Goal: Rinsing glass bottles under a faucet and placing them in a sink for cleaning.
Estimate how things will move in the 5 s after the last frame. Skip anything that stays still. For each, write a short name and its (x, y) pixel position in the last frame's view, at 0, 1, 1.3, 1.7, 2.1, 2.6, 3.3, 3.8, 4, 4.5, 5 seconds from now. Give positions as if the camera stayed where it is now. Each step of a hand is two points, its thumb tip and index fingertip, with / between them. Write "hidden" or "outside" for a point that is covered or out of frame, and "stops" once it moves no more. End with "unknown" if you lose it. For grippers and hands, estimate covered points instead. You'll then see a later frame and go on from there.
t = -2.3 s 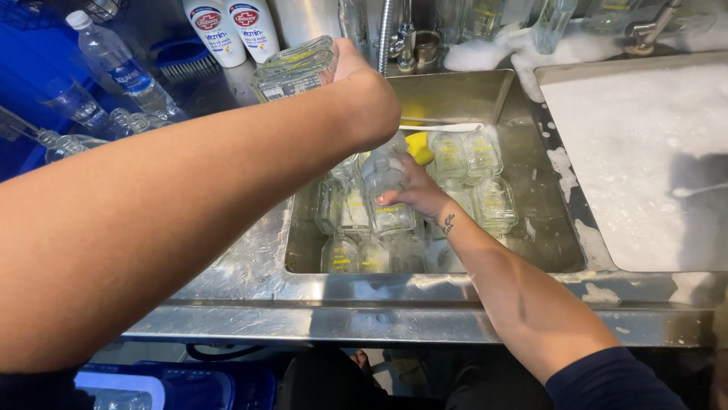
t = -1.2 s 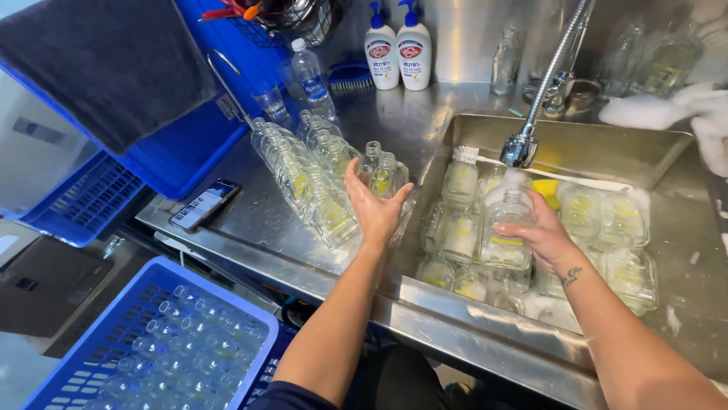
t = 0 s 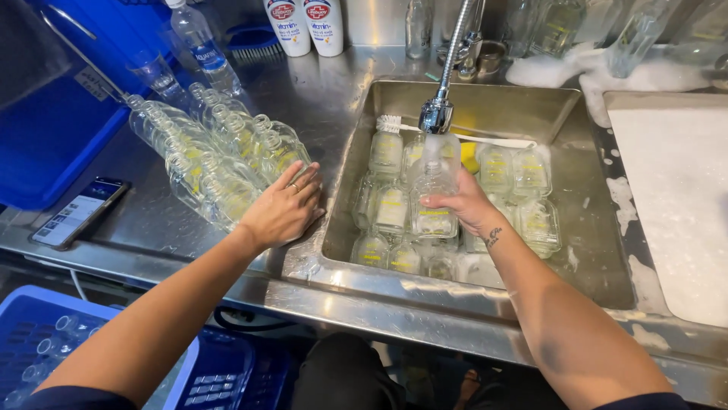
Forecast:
pair of clear glass bottles with yellow print: (435, 194) (440, 187) (429, 185) (390, 171) (382, 155) (397, 171) (409, 187) (414, 187) (415, 185) (408, 180) (407, 182)
left hand: (321, 210)/(317, 192) (467, 221)/(433, 153) (450, 213)/(423, 164) (407, 184)/(367, 153) (404, 174)/(361, 146) (415, 202)/(388, 160) (421, 211)/(401, 162) (427, 213)/(408, 169) (428, 210)/(408, 162) (422, 204)/(390, 169) (423, 204)/(389, 165)
right hand: (424, 202)/(432, 162) (434, 198)/(445, 159) (423, 193)/(432, 155) (452, 138)/(441, 138) (458, 77)/(445, 92) (430, 174)/(444, 187) (483, 271)/(488, 274) (438, 267)/(443, 260) (436, 258)/(439, 252) (436, 245)/(438, 238) (436, 243)/(437, 236)

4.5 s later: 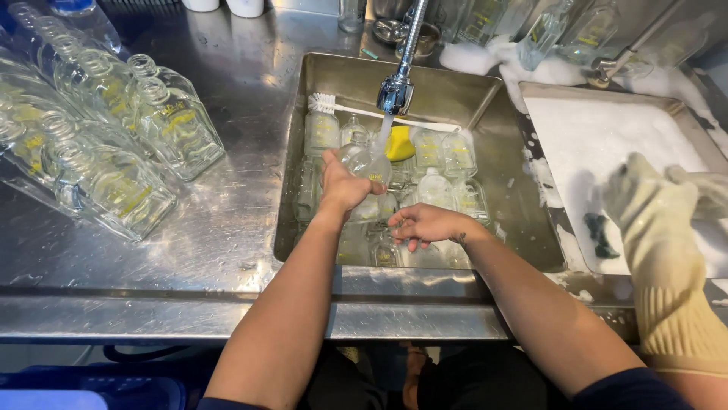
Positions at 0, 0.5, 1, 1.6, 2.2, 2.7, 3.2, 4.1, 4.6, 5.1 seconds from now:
pair of clear glass bottles with yellow print: (364, 167) (365, 170) (366, 169) (369, 169) (367, 163) (368, 164) (366, 167) (382, 174) (376, 185) (379, 195)
left hand: (382, 194)/(342, 156) (385, 193)/(343, 151) (383, 196)/(345, 153) (380, 195)/(343, 151) (380, 193)/(342, 150) (379, 194)/(342, 149) (381, 195)/(344, 150) (395, 205)/(366, 153) (394, 215)/(365, 164) (390, 220)/(364, 172)
right hand: (395, 234)/(392, 226) (395, 232)/(392, 225) (420, 208)/(418, 202) (421, 186)/(412, 185) (507, 145)/(515, 168) (501, 135)/(491, 138) (482, 155)/(478, 161) stops

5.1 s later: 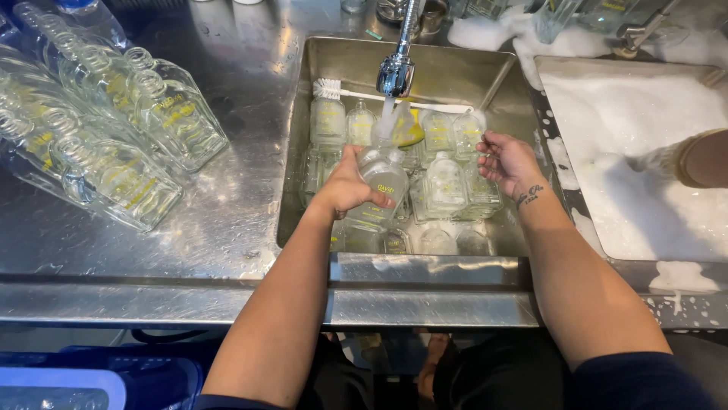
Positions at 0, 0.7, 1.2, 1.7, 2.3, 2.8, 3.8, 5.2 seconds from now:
pair of clear glass bottles with yellow print: (381, 180) (374, 188) (370, 193) (366, 176) (382, 165) (379, 134) (362, 131) (363, 136)
left hand: (392, 205)/(366, 158) (395, 213)/(361, 164) (390, 216)/(358, 167) (382, 192)/(350, 150) (377, 108)/(352, 132) (376, 97)/(367, 112) (361, 106)/(325, 138) (336, 120)/(348, 137)
right hand: (486, 134)/(483, 139) (484, 132)/(482, 138) (486, 132)/(483, 138) (485, 132)/(483, 137) (376, 127)/(388, 122) (370, 111)/(372, 113) (366, 110)/(394, 129) (453, 174)/(450, 201)

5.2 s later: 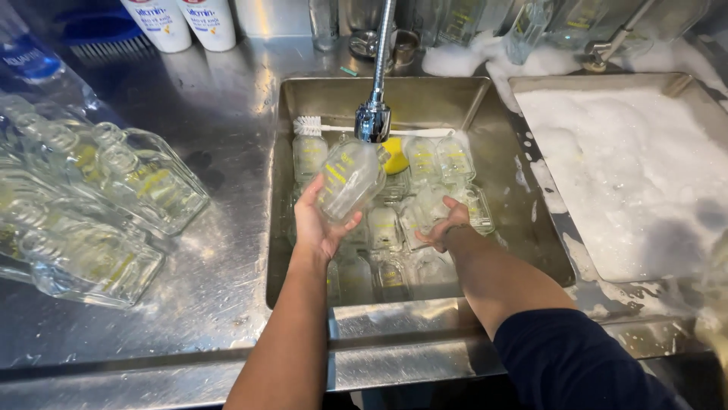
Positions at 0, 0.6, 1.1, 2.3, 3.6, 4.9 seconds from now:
pair of clear glass bottles with yellow print: (350, 180) (331, 188) (342, 188) (340, 192) (367, 193) (374, 179)
pair of clear glass bottles with yellow print: (430, 212) (439, 173) (478, 151) (484, 152) (464, 146) (472, 129)
left hand: (321, 169)/(335, 180) (295, 197)/(320, 193) (301, 195)/(324, 194) (298, 199)/(325, 197) (357, 193)/(341, 200) (408, 206)/(358, 177)
right hand: (444, 200)/(444, 225) (455, 170)/(446, 173) (494, 167)/(478, 154) (500, 168)/(483, 152) (479, 149)/(451, 157) (490, 140)/(471, 137)

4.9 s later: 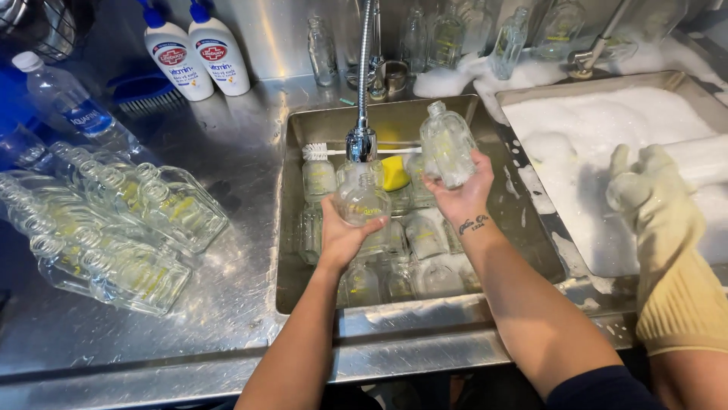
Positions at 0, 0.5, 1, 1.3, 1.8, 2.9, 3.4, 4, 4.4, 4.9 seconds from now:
pair of clear glass bottles with yellow print: (362, 197) (365, 203) (370, 205) (368, 209) (359, 202) (350, 206) (350, 207) (351, 208) (353, 211) (329, 202)
pair of clear glass bottles with yellow print: (448, 146) (452, 132) (459, 131) (464, 130) (461, 135) (463, 141) (462, 142) (457, 140) (457, 143) (400, 195)
left hand: (392, 218)/(349, 196) (393, 227)/(352, 196) (393, 236)/(354, 198) (396, 238)/(354, 195) (389, 223)/(344, 188) (374, 222)/(328, 191) (375, 222)/(329, 191) (376, 222)/(329, 190) (378, 222)/(332, 190) (340, 236)/(317, 173)
right hand: (470, 154)/(456, 152) (479, 141)/(453, 155) (474, 135)/(455, 138) (454, 153)/(450, 134) (463, 141)/(446, 133) (458, 150)/(452, 138) (466, 138)/(451, 132) (465, 141)/(458, 124) (472, 139)/(457, 124) (393, 214)/(401, 166)

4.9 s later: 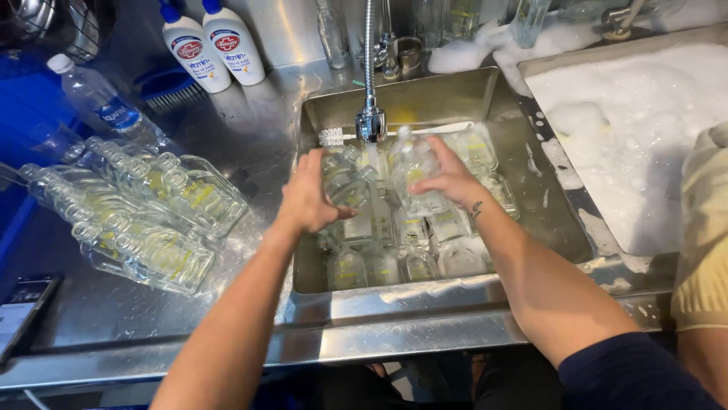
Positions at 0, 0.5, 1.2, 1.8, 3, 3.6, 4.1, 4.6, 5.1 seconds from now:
pair of clear glass bottles with yellow print: (344, 182) (321, 168) (332, 164) (334, 162) (333, 156) (334, 155) (338, 155) (311, 143) (301, 138)
pair of clear glass bottles with yellow print: (416, 174) (391, 199) (390, 208) (388, 207) stops
left hand: (355, 216)/(331, 154) (299, 197)/(333, 144) (306, 190)/(344, 137) (303, 189)/(346, 138) (302, 181)/(348, 131) (304, 180)/(348, 132) (311, 178)/(358, 129) (329, 171)/(366, 138) (331, 163)/(357, 143)
right hand: (410, 194)/(417, 145) (383, 227)/(386, 173) (382, 233)/(383, 188) (388, 231)/(389, 185) (383, 233)/(384, 186) (385, 233)/(388, 184) (380, 231)/(384, 179) stops

